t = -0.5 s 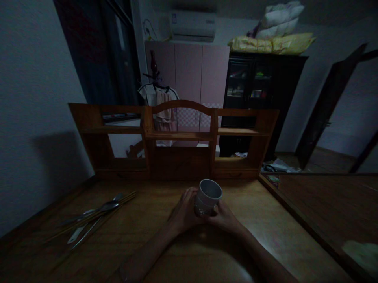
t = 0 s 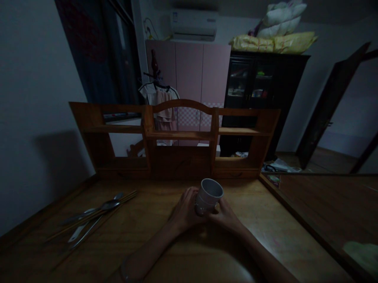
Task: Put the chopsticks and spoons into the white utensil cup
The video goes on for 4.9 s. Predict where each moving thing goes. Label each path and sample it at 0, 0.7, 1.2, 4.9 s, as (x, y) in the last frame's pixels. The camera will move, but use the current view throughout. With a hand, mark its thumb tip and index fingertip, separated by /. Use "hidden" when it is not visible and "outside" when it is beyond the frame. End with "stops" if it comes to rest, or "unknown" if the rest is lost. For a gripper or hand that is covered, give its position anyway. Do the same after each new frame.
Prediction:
white utensil cup: (209, 197) (209, 196) (207, 195) (136, 191)
right hand: (205, 214)/(209, 195) (208, 210)/(210, 194) (206, 213)/(210, 191) (215, 201)/(214, 190)

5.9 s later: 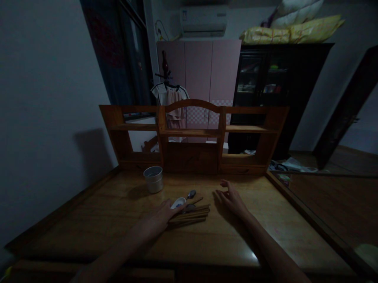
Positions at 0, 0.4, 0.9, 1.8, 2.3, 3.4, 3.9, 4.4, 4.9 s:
wooden chopsticks: hidden (186, 217) (185, 220) (177, 221) stops

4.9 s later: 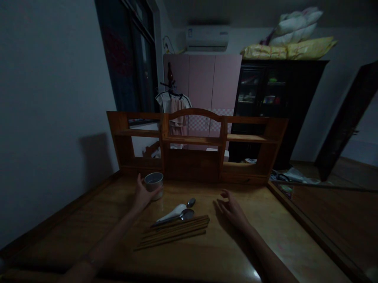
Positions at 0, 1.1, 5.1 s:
white utensil cup: (155, 186) (221, 192) (221, 193)
left hand: (161, 186)/(141, 174) (229, 202)/(219, 182) (175, 242)/(184, 239)
right hand: (221, 203)/(222, 192) (229, 197)/(230, 185) (236, 192)/(230, 187)

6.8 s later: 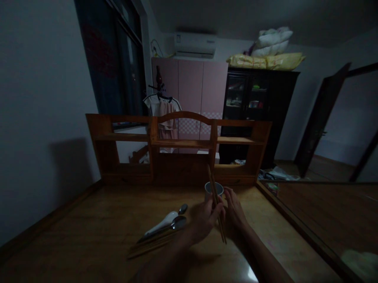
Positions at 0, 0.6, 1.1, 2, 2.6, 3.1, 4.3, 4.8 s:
wooden chopsticks: (217, 204) (227, 214) (228, 215) (228, 220) (232, 222) (231, 223) (179, 181) (191, 197)
left hand: (222, 204)/(224, 205) (229, 225)/(232, 233) (230, 228)/(236, 234) unknown
right hand: (226, 196)/(221, 191) (235, 195)/(228, 192) (229, 205)/(228, 207) (228, 210)/(230, 214) (232, 211)/(231, 212) (232, 213)/(230, 217) (193, 229)/(197, 228) unknown

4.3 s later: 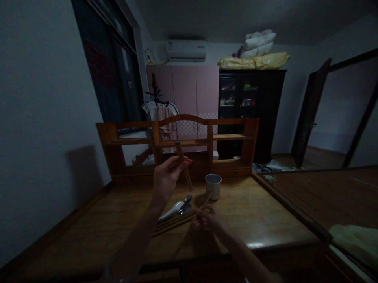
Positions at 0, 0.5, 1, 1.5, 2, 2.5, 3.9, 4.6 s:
wooden chopsticks: (184, 166) (193, 176) (200, 188) (216, 196) (218, 202) (220, 202) (208, 168) (208, 170)
left hand: (188, 163)/(188, 160) (199, 173)/(200, 170) (204, 179)/(204, 177) (219, 186)/(220, 183) (222, 194)/(223, 191) (225, 201)/(227, 200) (169, 185)/(170, 190) (169, 185)/(170, 191)

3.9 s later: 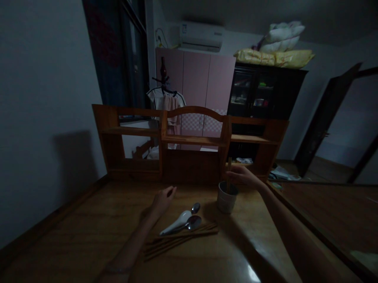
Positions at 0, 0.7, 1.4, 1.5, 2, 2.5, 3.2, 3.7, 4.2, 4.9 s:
wooden chopsticks: (180, 243) (180, 243) (180, 243) (180, 243) (180, 243) (180, 243) (183, 245) (183, 256) (184, 254) (241, 250)
left hand: (176, 189)/(176, 194) (176, 189)/(176, 196) (177, 190)/(176, 198) (177, 190)/(175, 198) (176, 190)/(175, 197) (177, 191)/(175, 198) (177, 192)/(176, 199) (177, 192)/(176, 199) (176, 187)/(175, 194) (232, 265)/(241, 262)
right hand: (229, 173)/(227, 174) (225, 175)/(228, 177) (224, 176)/(227, 178) (224, 176)/(227, 178) (225, 172)/(227, 173) (224, 203)/(221, 200) (220, 243)/(216, 239) (219, 249)/(219, 248) (217, 254)/(213, 253) (268, 243)/(264, 235)

